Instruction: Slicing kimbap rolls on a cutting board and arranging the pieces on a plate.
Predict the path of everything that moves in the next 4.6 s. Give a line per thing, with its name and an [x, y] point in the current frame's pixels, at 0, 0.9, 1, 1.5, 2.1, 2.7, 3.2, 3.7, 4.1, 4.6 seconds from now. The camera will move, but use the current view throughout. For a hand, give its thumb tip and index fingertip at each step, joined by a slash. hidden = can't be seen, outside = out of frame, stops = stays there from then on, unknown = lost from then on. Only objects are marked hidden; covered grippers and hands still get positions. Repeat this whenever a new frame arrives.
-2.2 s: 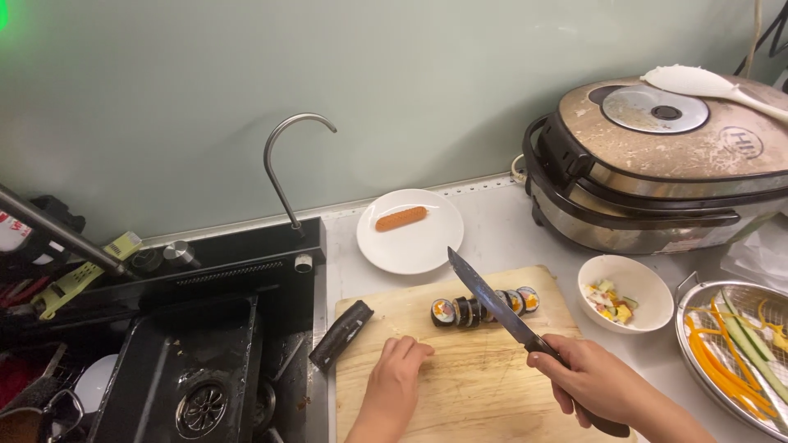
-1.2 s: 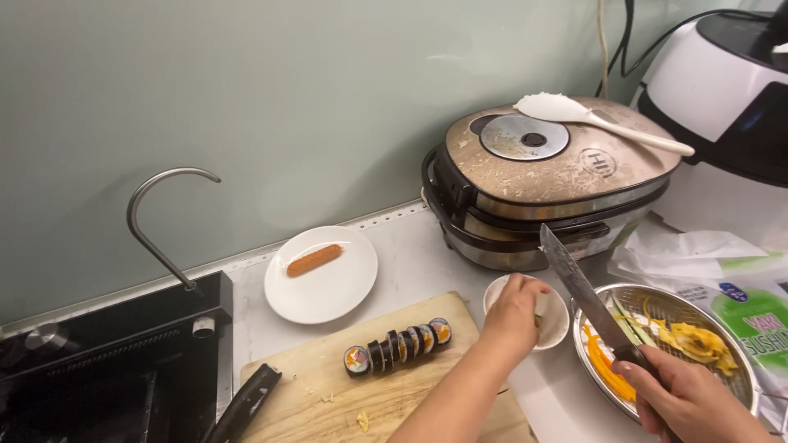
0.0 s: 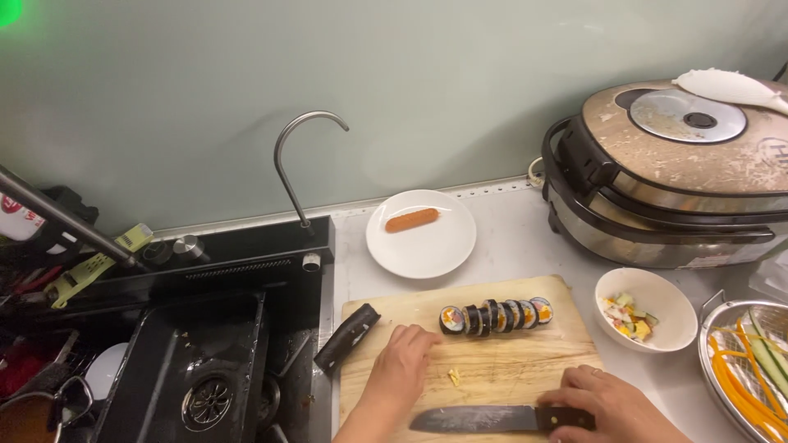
kitchen knife with dark handle: [505, 420] [566, 418] [566, 418] hidden hidden hidden hidden hidden hidden hidden
kimbap slice: [452, 319] [452, 319] [452, 319] [452, 319] [450, 326] [431, 301] [394, 237] [395, 230] [388, 232] [388, 232]
small yellow filling scraps: [454, 377] [653, 321] hidden hidden hidden hidden hidden hidden hidden hidden
left hand: [424, 358]/[435, 343] [602, 318]/[618, 294] [633, 313]/[640, 286] [631, 292]/[623, 273] [453, 350]/[447, 303] [432, 310]/[427, 288] [392, 250]/[393, 232] [397, 245]/[395, 220] [464, 351]/[457, 298] [476, 344]/[464, 311]
right hand: [557, 438]/[540, 402] [646, 327]/[643, 311] [663, 332]/[659, 311] [656, 319]/[656, 317] [571, 285]/[573, 284] [465, 259]/[469, 258] [418, 229]/[409, 205] [435, 225]/[431, 206] [494, 326]/[477, 268] [487, 341]/[469, 268]

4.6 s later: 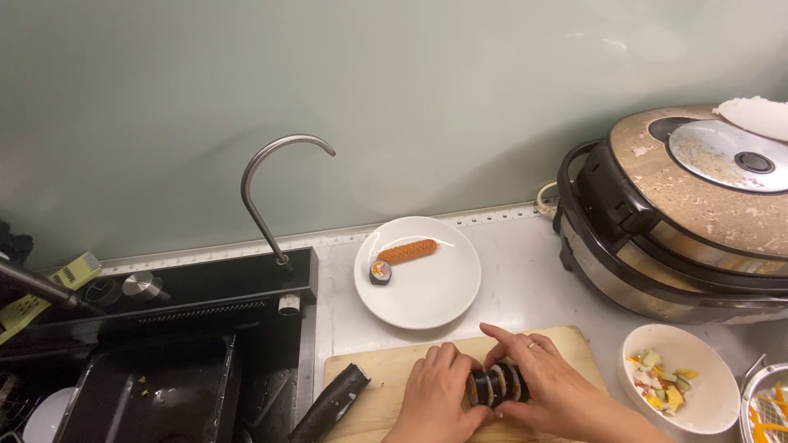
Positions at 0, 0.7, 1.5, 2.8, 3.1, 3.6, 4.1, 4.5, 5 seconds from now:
kimbap slice: [478, 388] [475, 387] [462, 327] [456, 259] stops
kimbap slice: [494, 386] [494, 386] [494, 386] [494, 386] [489, 387] [457, 319] [442, 262] stops
left hand: [487, 415]/[472, 372] [479, 411]/[472, 371] [466, 348]/[461, 316] [475, 405]/[468, 348] [486, 412]/[475, 374] [459, 341]/[454, 315] [428, 275]/[431, 250] [436, 293]/[432, 258] [491, 411]/[485, 373]
right hand: [501, 415]/[479, 323] [493, 423]/[470, 321] [569, 381]/[545, 314] [532, 414]/[511, 328] [507, 412]/[487, 327] [516, 396]/[501, 319] [522, 393]/[510, 325] [523, 390]/[506, 322] [519, 406]/[496, 323]

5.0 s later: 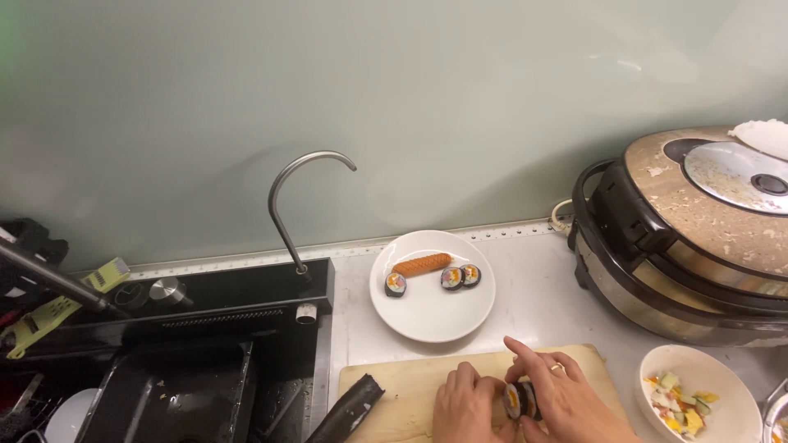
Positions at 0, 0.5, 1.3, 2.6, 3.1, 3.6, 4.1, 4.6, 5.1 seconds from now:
kimbap slice: [515, 400] [517, 401] [487, 330] [436, 277] stops
kimbap slice: [529, 400] [529, 400] [529, 400] [527, 405] [498, 361] [416, 275] stops
left hand: [503, 429]/[497, 390] [505, 428]/[502, 384] [476, 347]/[461, 320] [527, 430]/[510, 389] [497, 379]/[482, 334] [403, 292]/[393, 258] [394, 272]/[393, 257] [402, 265]/[402, 259] [404, 263]/[403, 253]
right hand: [532, 424]/[509, 339] [534, 423]/[523, 337] [490, 350]/[496, 280] [536, 429]/[516, 353] [503, 383]/[502, 309] [422, 293]/[425, 239] [443, 256]/[447, 234] [454, 252]/[450, 247] [449, 255]/[450, 244]

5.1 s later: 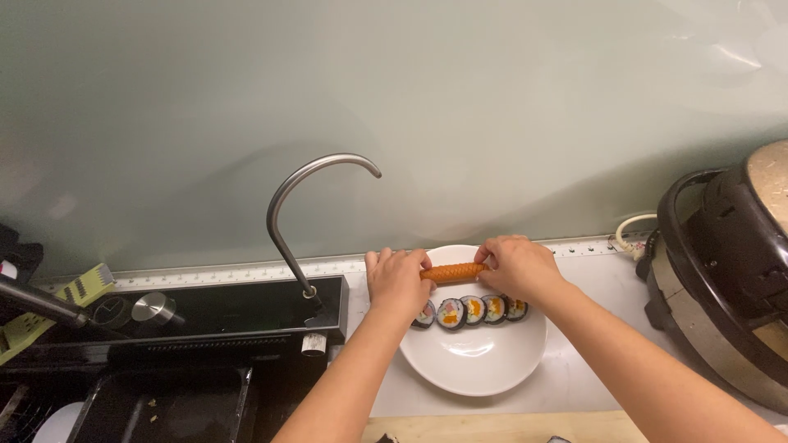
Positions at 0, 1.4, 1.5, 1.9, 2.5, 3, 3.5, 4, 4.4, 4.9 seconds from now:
kimbap slice: hidden outside outside [545, 432] [439, 303] [433, 306] stops
left hand: [427, 285]/[426, 272] [431, 342]/[423, 288] [426, 343]/[418, 292] [417, 329]/[419, 300] [410, 323]/[412, 298] [414, 325]/[412, 291] [408, 330]/[412, 290] [408, 328]/[411, 300] [411, 330]/[414, 299] outside/[566, 406]
right hand: [483, 278]/[484, 263] outside/[530, 424] outside/[528, 435] outside/[518, 419] [442, 315]/[411, 268] [439, 322]/[416, 267] [556, 363]/[540, 318] outside/[613, 436] outside/[611, 431] outside/[621, 425]

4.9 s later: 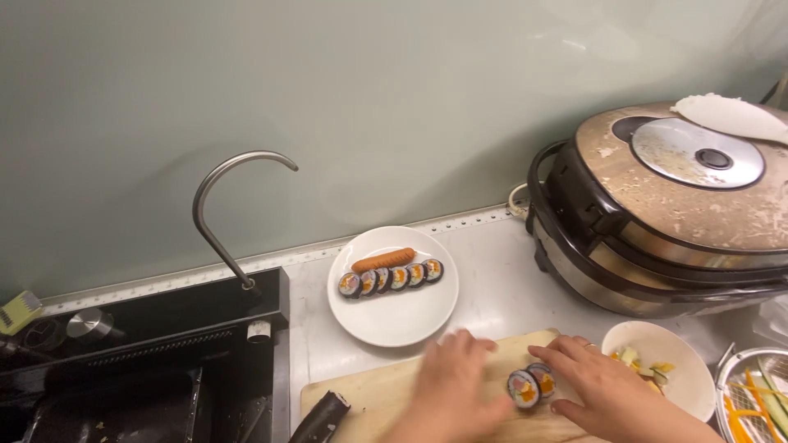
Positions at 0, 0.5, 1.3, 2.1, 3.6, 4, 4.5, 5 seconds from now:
kitchen knife with dark handle: hidden hidden hidden hidden [550, 437] [532, 442] [518, 435] [513, 436]
long seaweed kimbap roll: [319, 421] [319, 421] [319, 421] [319, 421] [466, 413] [460, 414] [455, 409] [452, 407]
kimbap slice: [523, 389] [520, 385] [416, 300] stops
kimbap slice: [542, 379] [541, 382] [436, 291] stops
left hand: [493, 389]/[481, 339] [518, 406]/[508, 361] [423, 318]/[415, 284] [411, 339]/[401, 316] [482, 434]/[470, 381] [483, 426]/[466, 387] [476, 422]/[463, 376] [474, 415]/[461, 373]
right hand: [555, 411]/[526, 348] [542, 396]/[525, 359] [439, 308]/[443, 280] [493, 361]/[503, 364] outside outside outside outside

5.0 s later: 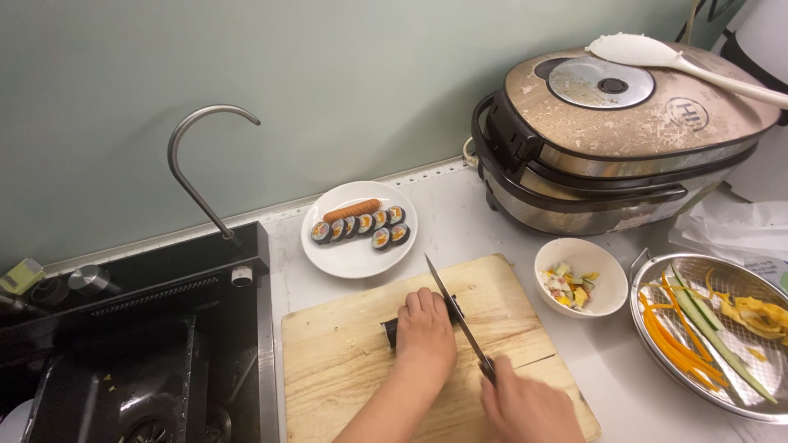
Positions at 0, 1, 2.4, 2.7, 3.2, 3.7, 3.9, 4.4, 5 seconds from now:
kitchen knife with dark handle: [470, 337] [472, 337] [478, 336] [471, 346] [455, 325] [457, 336] [456, 333] [460, 341] [464, 345]
left hand: [440, 328]/[428, 297] [441, 327]/[429, 293] [442, 335]/[424, 304] [444, 334]/[423, 304] [442, 332]/[424, 301] [431, 330]/[423, 300] [433, 326]/[424, 299] [428, 328]/[420, 295] [435, 344]/[407, 293]
right hand: [483, 375]/[500, 372] [481, 370]/[497, 366] [495, 385]/[514, 386] [485, 392]/[506, 391] [466, 370]/[485, 368] [469, 373]/[487, 372] [469, 378]/[488, 379] [482, 395]/[502, 394] [482, 393]/[502, 393]

